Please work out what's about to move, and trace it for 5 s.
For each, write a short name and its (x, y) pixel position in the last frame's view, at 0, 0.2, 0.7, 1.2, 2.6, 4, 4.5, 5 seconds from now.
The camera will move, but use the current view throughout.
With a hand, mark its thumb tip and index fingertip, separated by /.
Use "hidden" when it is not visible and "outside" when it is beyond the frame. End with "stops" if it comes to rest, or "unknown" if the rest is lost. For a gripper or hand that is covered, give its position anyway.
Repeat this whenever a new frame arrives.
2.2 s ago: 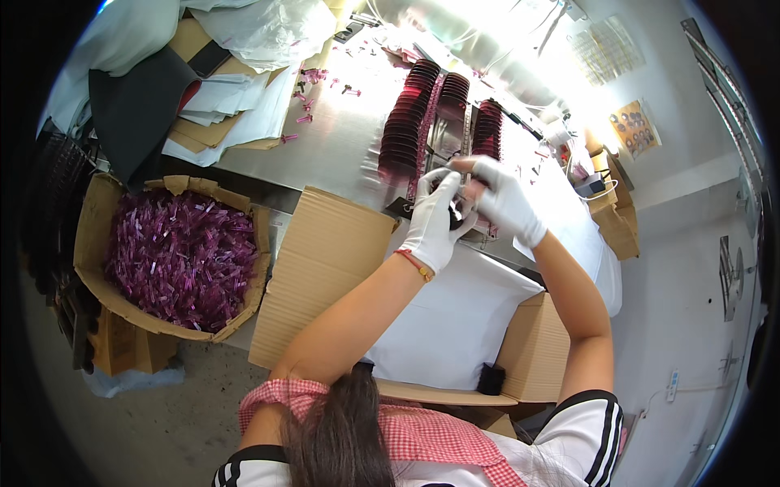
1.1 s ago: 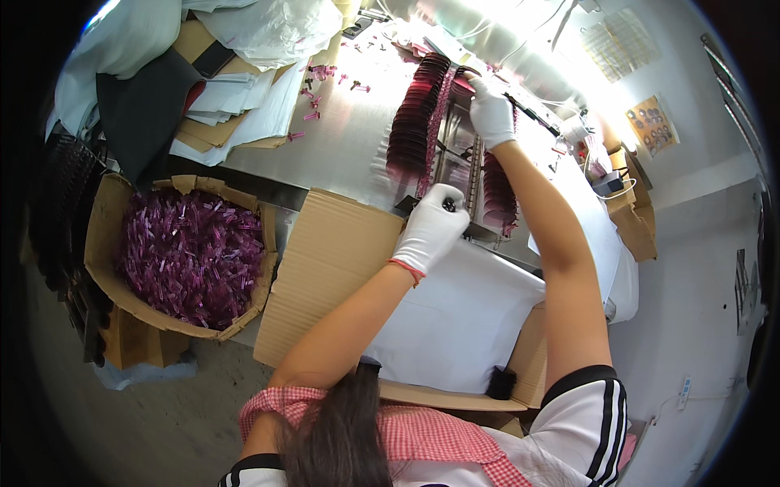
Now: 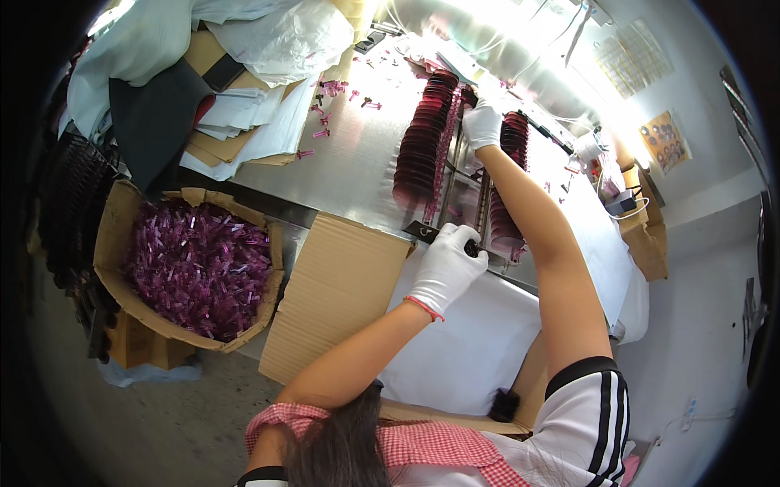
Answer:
metal lens rack: (468, 177) (464, 174) (459, 173) (459, 173) (472, 174) (486, 171) (500, 175) (490, 168)
stack of dark lenses: (472, 247) (469, 245) (497, 267) (511, 385) hidden (519, 387) stops
stack of dark lenses: (422, 136) (422, 136) (422, 136) (422, 136) (430, 120) (434, 214) (456, 198) (438, 213)
left hand: (480, 252)/(474, 241) (480, 249)/(473, 238) (473, 215)/(495, 219) (488, 384)/(499, 364) (407, 195)/(396, 157) (413, 158)/(399, 133) (422, 163)/(421, 148) (413, 108)/(425, 68)
right hand: (468, 106)/(474, 96) (471, 99)/(467, 87) (485, 249)/(485, 217) (513, 384)/(514, 371) (424, 236)/(439, 231) (428, 225)/(430, 202) (431, 206)/(469, 163) (428, 223)/(438, 196)

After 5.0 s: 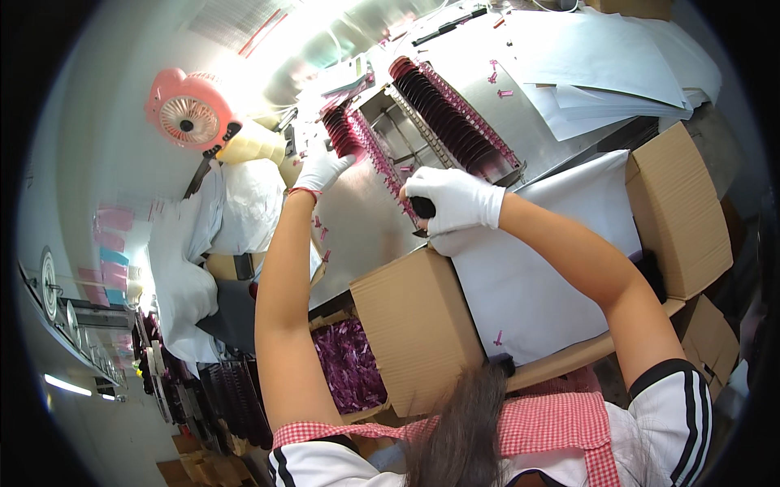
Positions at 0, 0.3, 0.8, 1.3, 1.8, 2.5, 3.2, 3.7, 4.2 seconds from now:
stack of dark lenses: (422, 207) (425, 205) (429, 203) (408, 181) (419, 189) (378, 205) (415, 183) (414, 204) (422, 187)
left hand: (348, 152)/(319, 125) (364, 152)/(327, 134) (355, 144)/(344, 142) (348, 153)/(345, 157) (348, 153)/(325, 152) (372, 187)/(372, 185) (356, 170)/(387, 174) (344, 146)/(325, 126) (342, 146)/(334, 145)
right hand: (421, 222)/(407, 199) (426, 225)/(410, 205) (432, 224)/(414, 208) (398, 197)/(387, 168) (408, 204)/(394, 174) (371, 234)/(358, 173) (398, 214)/(387, 164) (417, 221)/(404, 203) (402, 203)/(401, 165)

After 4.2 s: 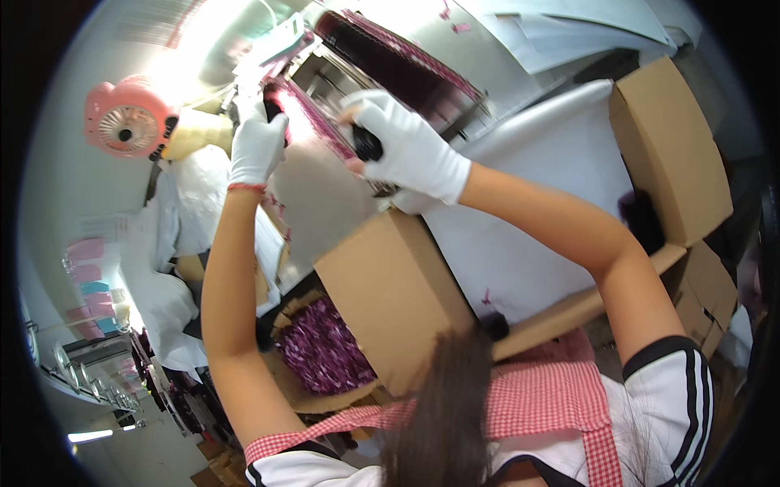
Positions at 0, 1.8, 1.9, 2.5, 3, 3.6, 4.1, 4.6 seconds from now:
metal lens rack: (347, 91) (357, 108) (366, 102) (349, 89) (345, 80) (345, 80) (359, 114) (364, 119)
stack of dark lenses: (366, 142) hidden (481, 311) stops
stack of dark lenses: (384, 63) (384, 63) (384, 63) (374, 59) (385, 107) (401, 181) (402, 135) (400, 134)
left hand: (281, 113)/(273, 114) (514, 294)/(493, 274) (520, 284)/(502, 263) (447, 99)/(409, 92) (395, 110)/(381, 94) (400, 153)/(392, 137) (402, 76)/(362, 71) (376, 71)/(360, 62)
right hand: (351, 164)/(341, 121) (401, 189)/(386, 167) (410, 177)/(399, 162) (386, 176)/(385, 172) (392, 179)/(391, 164) (393, 150)/(384, 104) (409, 150)/(391, 127) (409, 144)/(389, 116)

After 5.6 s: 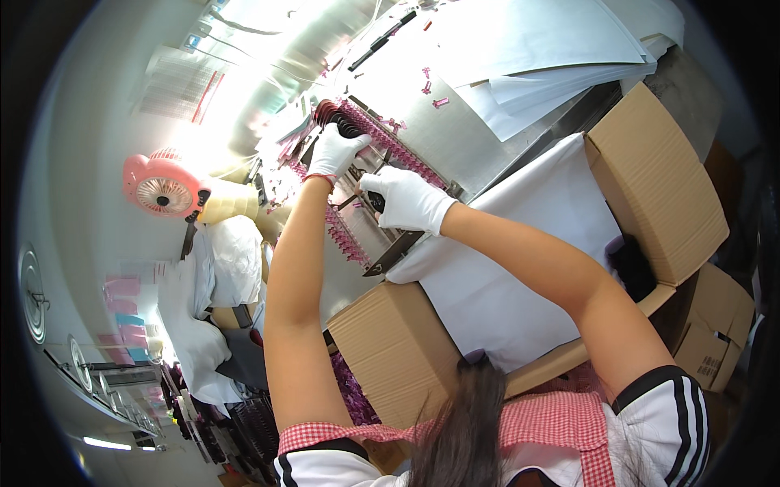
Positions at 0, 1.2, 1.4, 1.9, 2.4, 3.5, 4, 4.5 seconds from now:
metal lens rack: (360, 189) (352, 185) (354, 178) (361, 187) (361, 187) (358, 182) (250, 233) (249, 293)
stack of dark lenses: (375, 201) (370, 200) (371, 199) (372, 191) (414, 302) (470, 355) (465, 363) (465, 363)
left hand: (369, 137)/(346, 135) (342, 120)/(321, 94) (358, 118)/(337, 104) (336, 140)/(328, 135) (434, 276)/(408, 249) (494, 320)/(481, 309) (297, 252)/(230, 290) (269, 287)/(253, 321)
right hand: (380, 215)/(362, 189) (373, 220)/(358, 189) (376, 216)/(363, 192) (371, 200)/(361, 171) (432, 310)/(394, 262) (397, 237)/(395, 215) (182, 252)/(213, 231) (168, 288)/(169, 272)

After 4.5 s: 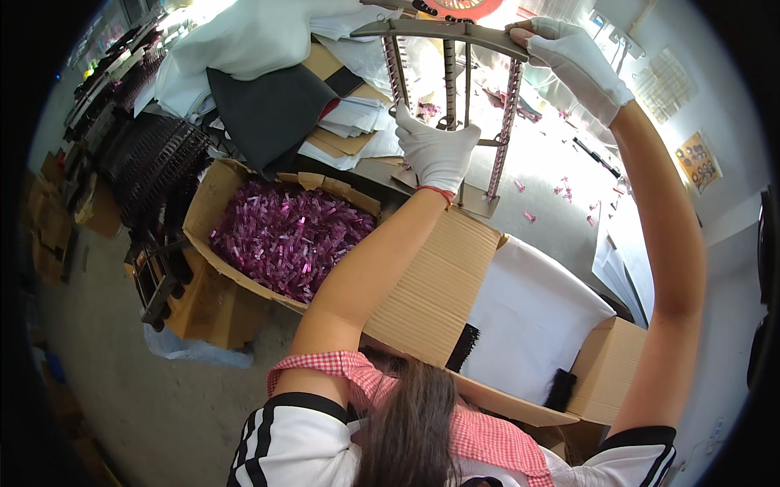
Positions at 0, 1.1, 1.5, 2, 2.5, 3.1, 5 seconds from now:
metal lens rack: (448, 103) (301, 213) (277, 233) (266, 181) (286, 212) (376, 333) hidden
thin metal rod: hidden (437, 265) (551, 228) hidden hidden hidden hidden
metal rack full of purple lenses: hidden (157, 178) (157, 178) (157, 178) (157, 178) (157, 178) (176, 182)
left hand: (467, 128)/(396, 106) (288, 229)/(309, 168) (266, 244)/(279, 184) (232, 180)/(287, 145) (250, 197)/(286, 175) (333, 342)/(377, 249) (142, 221)/(148, 219)
right hand: (526, 38)/(514, 29) (416, 162)/(409, 161) (593, 188)/(587, 182) (691, 354)/(689, 359) (650, 352)/(638, 353) (485, 359)/(500, 196) unknown

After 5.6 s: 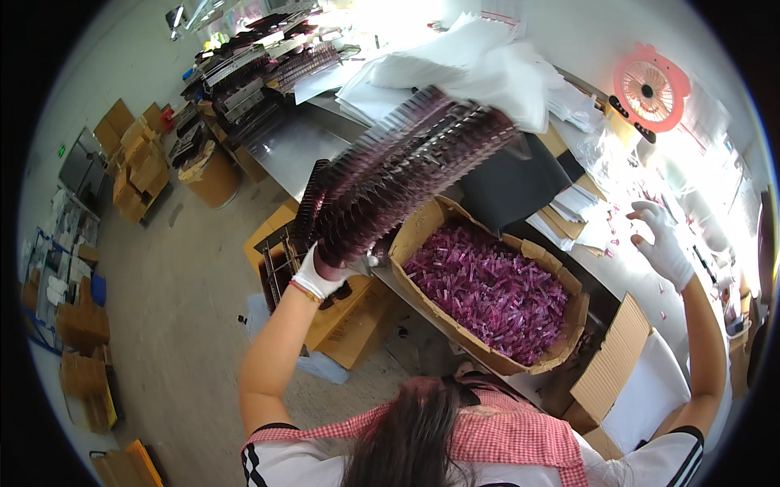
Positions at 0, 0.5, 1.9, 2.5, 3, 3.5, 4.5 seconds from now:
metal rack full of purple lenses: (396, 177) (627, 241) (678, 263) (656, 256) (663, 257) (663, 264) (661, 264)
left hand: (353, 216)/(366, 201) (553, 278)/(581, 301) (631, 345)/(630, 346) (648, 355)/(652, 342) (658, 335)/(662, 310) (657, 324)/(659, 310) (653, 323)/(655, 310)
right hand: (637, 239)/(633, 219) (745, 252)/(724, 220) (695, 307)/(693, 299) (663, 328)/(664, 320) (692, 308)/(692, 297) (689, 312)/(691, 294) (677, 315)/(685, 302)

